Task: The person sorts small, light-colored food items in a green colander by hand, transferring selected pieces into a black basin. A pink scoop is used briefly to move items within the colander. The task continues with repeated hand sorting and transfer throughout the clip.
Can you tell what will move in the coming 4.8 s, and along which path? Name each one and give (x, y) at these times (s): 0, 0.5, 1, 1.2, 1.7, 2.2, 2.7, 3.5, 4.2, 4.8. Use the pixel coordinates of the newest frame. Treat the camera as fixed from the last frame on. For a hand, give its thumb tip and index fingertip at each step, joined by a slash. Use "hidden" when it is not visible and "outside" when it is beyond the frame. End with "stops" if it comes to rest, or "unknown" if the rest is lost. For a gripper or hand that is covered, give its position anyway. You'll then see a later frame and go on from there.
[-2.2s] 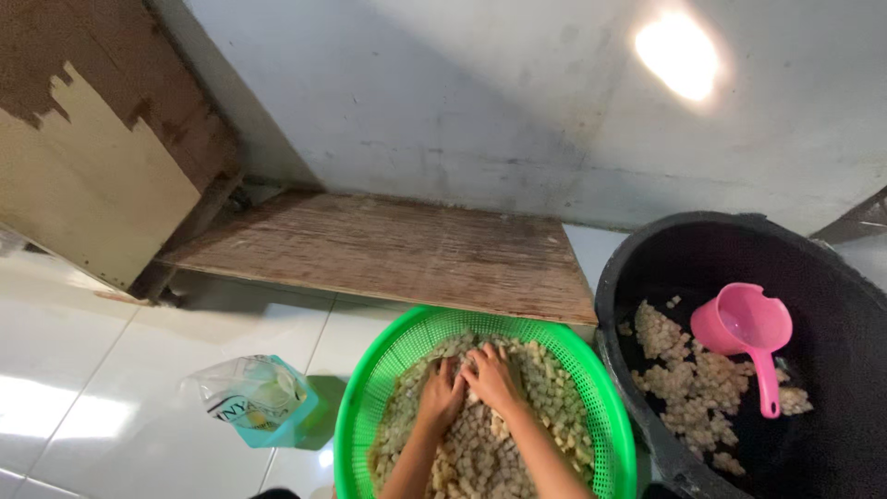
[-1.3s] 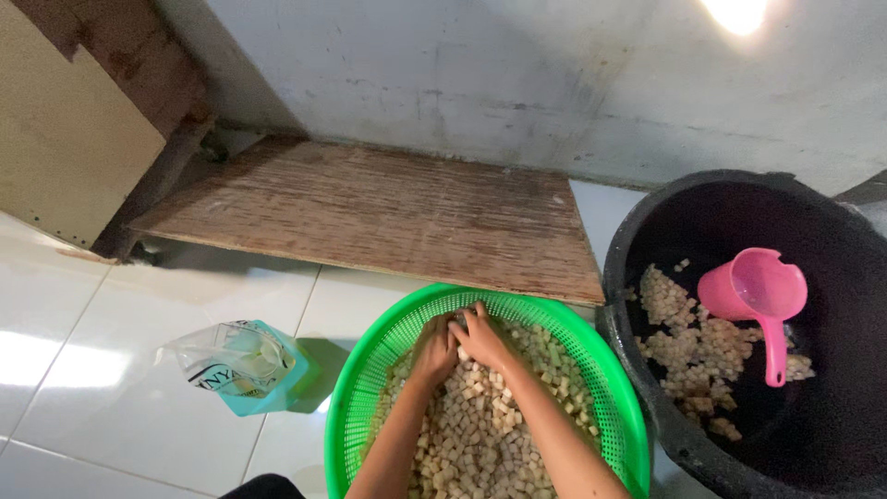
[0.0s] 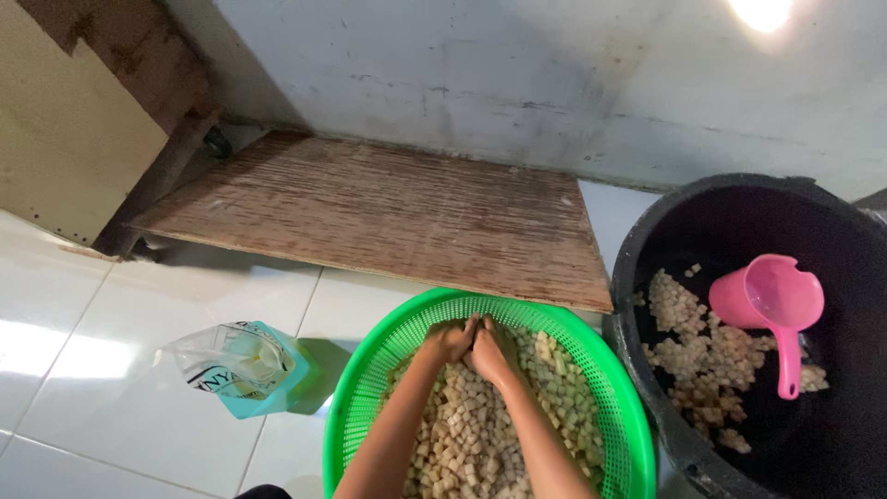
handful of pale food cubes: hidden hidden hidden hidden hidden hidden hidden (481, 363) (559, 339) (640, 314)
left hand: (476, 317)/(464, 344) (461, 338)/(458, 335) (456, 350)/(453, 352) (455, 354)/(455, 357) (453, 339)/(450, 341) (443, 338)/(445, 349) (448, 334)/(449, 332) (463, 367)/(463, 339) (487, 376)/(473, 332) (454, 366)/(452, 361)
right hand: (466, 339)/(475, 328) (460, 325)/(465, 330) (463, 347)/(475, 346) (468, 356)/(476, 350) (466, 347)/(473, 349) (465, 347)/(472, 345) (466, 327)/(479, 315) (469, 383)/(473, 362) (634, 333)/(661, 311) (458, 349)/(467, 349)

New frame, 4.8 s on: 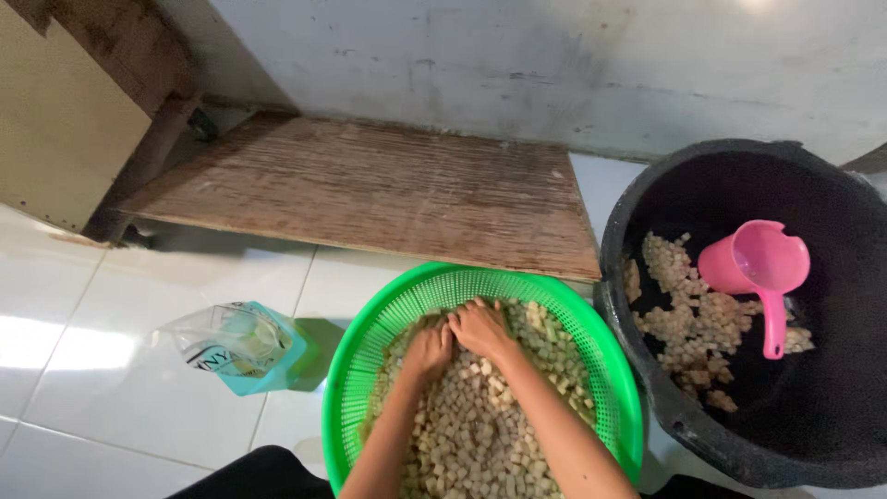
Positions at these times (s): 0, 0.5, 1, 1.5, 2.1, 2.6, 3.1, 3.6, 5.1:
handful of pale food cubes: hidden hidden hidden hidden hidden (477, 329) (470, 334) (501, 347) hidden
left hand: (450, 334)/(448, 329) (451, 339)/(450, 331) (452, 334)/(449, 330) (453, 324)/(456, 330) (461, 333)/(459, 332) (461, 331)/(465, 327) (460, 332)/(454, 364) (487, 336)/(466, 319) (484, 305)/(481, 289)
right hand: (453, 316)/(462, 317) (453, 329)/(464, 324) (449, 324)/(464, 321) (455, 318)/(462, 310) (454, 321)/(473, 333) (457, 344)/(466, 318) (456, 342)/(486, 344) (485, 373)/(490, 335) (480, 312)/(506, 301)

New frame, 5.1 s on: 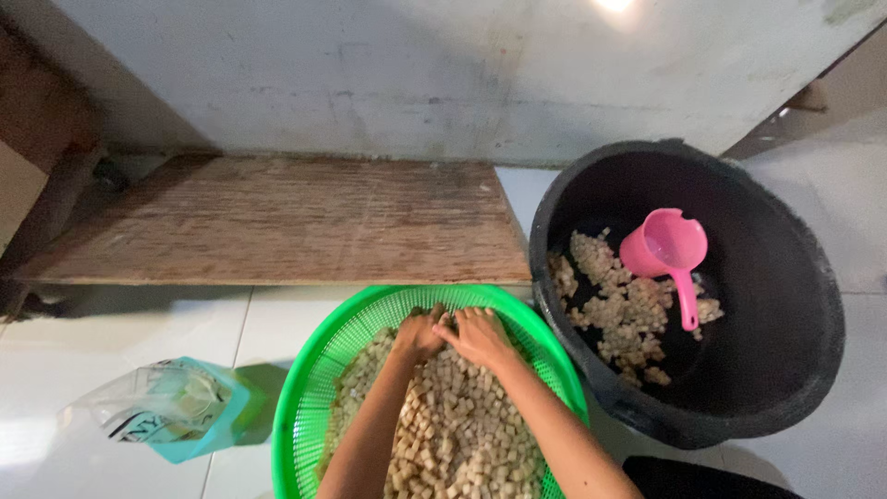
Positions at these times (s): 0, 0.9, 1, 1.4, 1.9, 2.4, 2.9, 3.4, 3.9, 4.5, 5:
handful of pale food cubes: hidden hidden hidden hidden hidden hidden hidden (464, 330) (464, 340) (472, 333) (483, 359)
left hand: (442, 324)/(437, 308) (448, 306)/(448, 309) (450, 305)/(443, 332) (446, 311)/(435, 335) (458, 326)/(453, 332) (459, 331)/(452, 328) (459, 329)/(444, 343) (460, 325)/(450, 336) (464, 338)/(457, 336) (456, 320)/(454, 324) (464, 354)/(463, 372)
right hand: (436, 331)/(462, 317) (447, 338)/(464, 314) (447, 337)/(464, 317) (453, 341)/(470, 320) (459, 347)/(477, 332) (452, 335)/(475, 323) (470, 338)/(479, 339) (459, 334)/(481, 323) (461, 352)/(492, 361) (474, 337)/(497, 317) (484, 375)/(491, 339)

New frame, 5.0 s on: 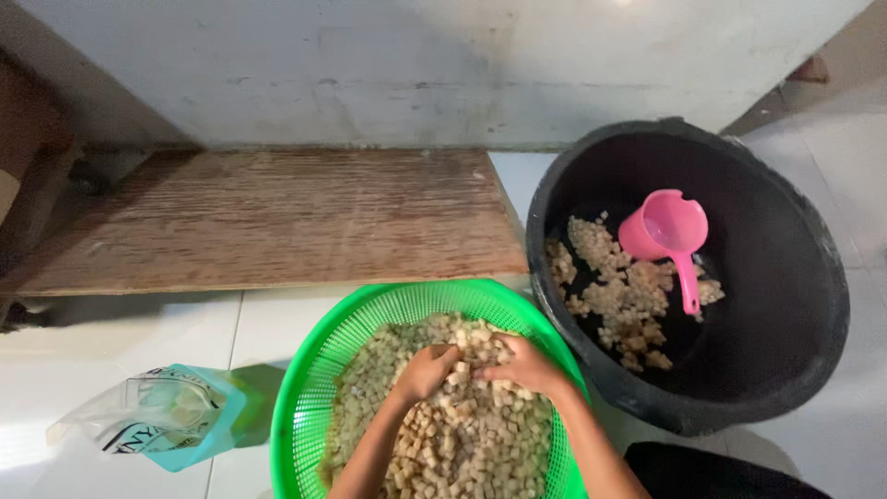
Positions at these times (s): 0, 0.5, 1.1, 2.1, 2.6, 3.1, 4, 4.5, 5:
handful of pale food cubes: (478, 352) (662, 282) (669, 296) hidden hidden hidden hidden hidden hidden
handful of pale food cubes: hidden hidden hidden (433, 363) (436, 374) (437, 368) (505, 342) (663, 300) hidden
left hand: (458, 349)/(459, 367) (640, 238)/(615, 215) (430, 318)/(429, 315) (422, 355)/(422, 355) (433, 368)/(426, 358) (421, 359)/(420, 360) (469, 320)/(479, 304) (630, 274)/(636, 273) (591, 265)/(634, 282)
right hand: (479, 371)/(486, 333) (703, 286)/(703, 258) (462, 333)/(460, 330) (419, 380)/(441, 351) (420, 402)/(439, 354) (422, 393)/(439, 343) (510, 347)/(512, 334) (684, 296)/(703, 297) (634, 300)/(645, 297)

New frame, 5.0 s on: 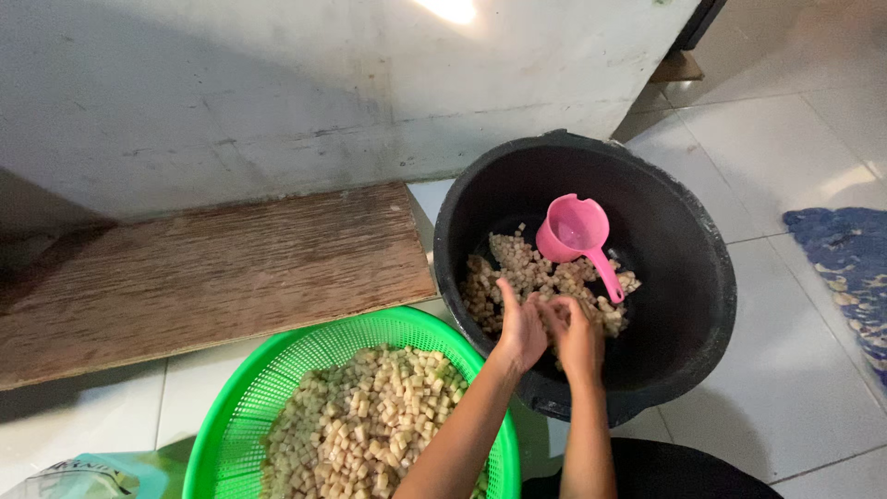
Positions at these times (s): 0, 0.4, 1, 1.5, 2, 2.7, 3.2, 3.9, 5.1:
left hand: (502, 281)/(549, 290) (565, 314)/(541, 283) (540, 341)/(532, 320) (308, 372)/(304, 358) (351, 361)/(339, 367) (345, 381)/(342, 380) (320, 358)/(326, 373) (318, 399)/(313, 399) (298, 393)/(311, 402)
right hand: (543, 308)/(554, 304) (597, 294)/(597, 297) (583, 296)/(604, 279) (338, 372)/(332, 360) (349, 402)/(352, 398) (323, 376)/(319, 369) (329, 383)/(343, 367) (306, 383)/(318, 385) (327, 388)/(344, 393)

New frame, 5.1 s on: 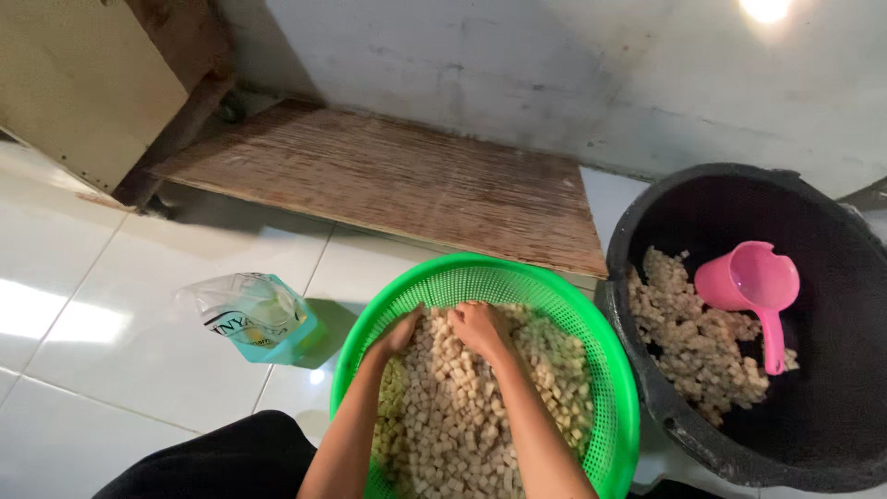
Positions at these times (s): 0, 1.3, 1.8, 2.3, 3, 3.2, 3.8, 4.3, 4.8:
handful of pale food cubes: hidden (431, 320) (438, 332) (531, 343) (756, 335) stops
left hand: (420, 307)/(422, 319) (416, 327)/(423, 320) (424, 317)/(422, 323) (520, 306)/(524, 296) (504, 274)/(505, 266) (445, 314)/(435, 309) (435, 329)/(429, 336) (435, 333)/(429, 347) (440, 342)/(435, 345)
right hand: (453, 313)/(462, 324) (427, 325)/(445, 311) (433, 332)/(443, 315) (572, 319)/(553, 327) (614, 280)/(612, 270) (458, 292)/(455, 293) (432, 317)/(440, 328) (431, 333)/(445, 338) (436, 334)/(448, 338)

